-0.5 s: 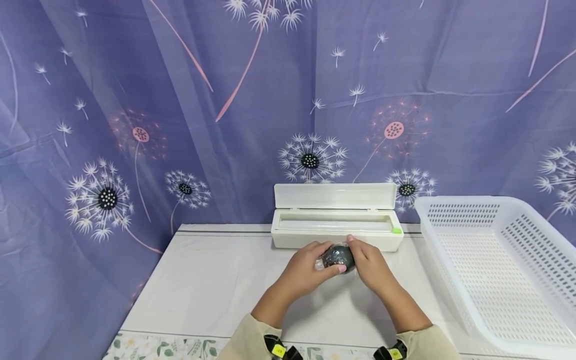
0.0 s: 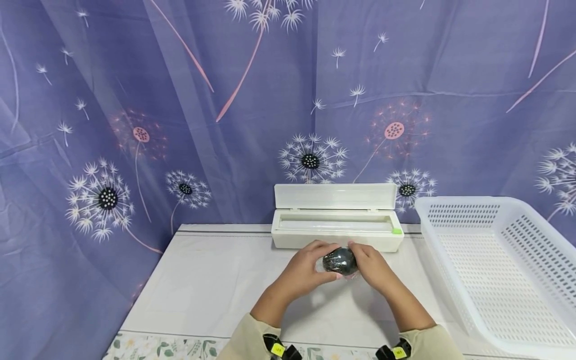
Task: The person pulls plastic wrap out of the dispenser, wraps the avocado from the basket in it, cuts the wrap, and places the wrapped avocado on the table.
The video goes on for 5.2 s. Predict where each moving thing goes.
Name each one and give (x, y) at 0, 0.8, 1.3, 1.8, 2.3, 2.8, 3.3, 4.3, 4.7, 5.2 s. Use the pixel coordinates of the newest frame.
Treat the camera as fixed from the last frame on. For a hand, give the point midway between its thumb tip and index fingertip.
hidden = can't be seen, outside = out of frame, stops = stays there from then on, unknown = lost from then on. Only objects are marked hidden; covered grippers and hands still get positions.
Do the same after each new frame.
plastic-wrapped dark avocado: (340, 261) (342, 258) (338, 255) (334, 249) (333, 247) (327, 253) (326, 257) (336, 257) (337, 259) (334, 262)
left hand: (344, 260) (342, 257) (336, 256) (332, 243) (327, 232) (322, 231) (324, 240) (334, 243) (337, 251) (334, 255)
right hand: (351, 247) (350, 243) (349, 245) (345, 236) (344, 234) (336, 240) (335, 241) (346, 244) (347, 244) (342, 249)

